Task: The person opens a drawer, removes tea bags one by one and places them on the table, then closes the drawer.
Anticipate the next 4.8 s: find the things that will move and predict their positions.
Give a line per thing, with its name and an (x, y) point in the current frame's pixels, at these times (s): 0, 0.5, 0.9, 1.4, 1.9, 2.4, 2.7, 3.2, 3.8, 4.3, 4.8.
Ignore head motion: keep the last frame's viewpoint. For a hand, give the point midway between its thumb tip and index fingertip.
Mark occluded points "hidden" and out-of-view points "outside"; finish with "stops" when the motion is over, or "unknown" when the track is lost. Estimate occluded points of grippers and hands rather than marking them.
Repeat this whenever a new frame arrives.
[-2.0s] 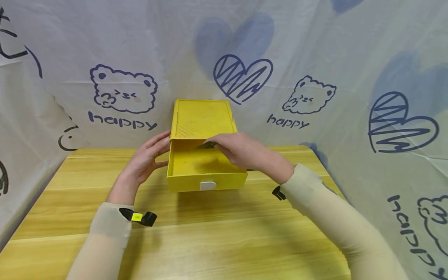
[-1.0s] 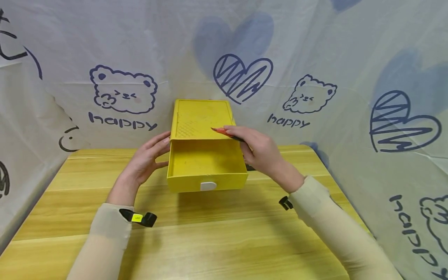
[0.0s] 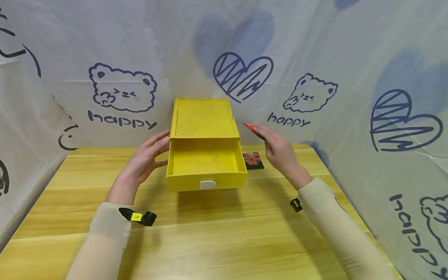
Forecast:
red and black tea bag: (254, 131) (261, 136) (266, 142) (272, 148) (274, 155) (273, 163) (272, 165) (273, 164) (270, 161) stops
right hand: (255, 133) (262, 138) (267, 143) (272, 149) (276, 156) (273, 162) (273, 165) (268, 164) (264, 160) (263, 159) (269, 151)

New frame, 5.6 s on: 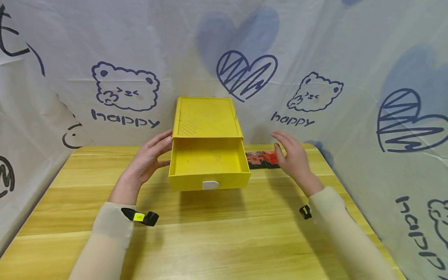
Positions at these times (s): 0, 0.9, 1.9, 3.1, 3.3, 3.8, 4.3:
yellow drawer with white handle: (209, 172) (209, 172) (209, 172) (209, 161) (209, 156) (208, 151) (208, 148)
right hand: (269, 139) (241, 159) (201, 188) (202, 171) (203, 166) (203, 156) (203, 151)

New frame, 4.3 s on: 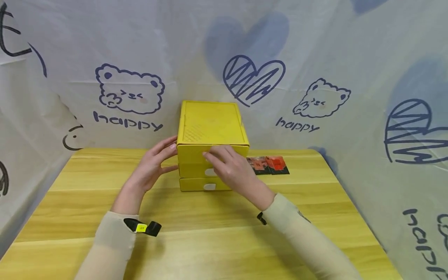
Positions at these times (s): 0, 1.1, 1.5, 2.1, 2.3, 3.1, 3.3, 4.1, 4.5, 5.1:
yellow drawer with white handle: (208, 171) (208, 171) (208, 171) (206, 174) (206, 173) (207, 176) (207, 178) (210, 183) (210, 189) (212, 196)
right hand: (208, 157) (209, 162) (207, 168) (206, 172) (207, 171) (207, 175) (208, 177) (208, 188) (208, 196) (209, 204)

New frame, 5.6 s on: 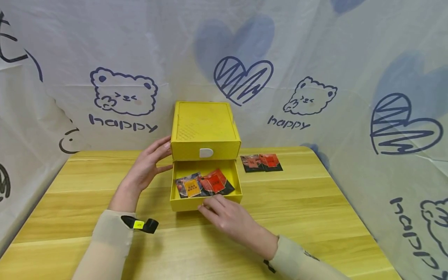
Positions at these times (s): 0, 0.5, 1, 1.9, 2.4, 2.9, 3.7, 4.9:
right hand: (203, 205) (203, 206) (206, 199) (212, 178) (214, 179) (214, 181) (213, 181) (212, 177)

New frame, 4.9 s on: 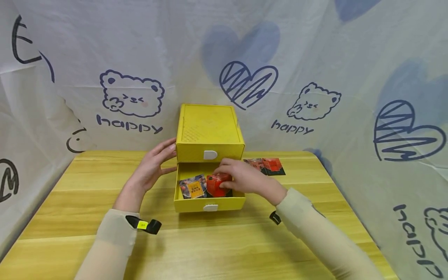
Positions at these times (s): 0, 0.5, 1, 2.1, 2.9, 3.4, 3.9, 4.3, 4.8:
red and black tea bag: (219, 185) (219, 187) (221, 186) (238, 175) (260, 176) (265, 181) (265, 189) stops
right hand: (216, 180) (216, 181) (221, 179) (238, 164) (261, 166) (263, 172) (262, 178) stops

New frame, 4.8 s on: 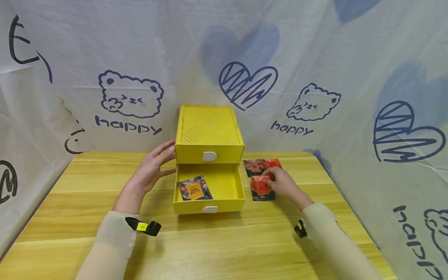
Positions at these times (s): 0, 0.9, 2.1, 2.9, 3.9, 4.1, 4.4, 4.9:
right hand: (260, 177) (258, 177) (259, 174) (262, 170) (253, 161) (248, 161) (234, 167) (216, 177)

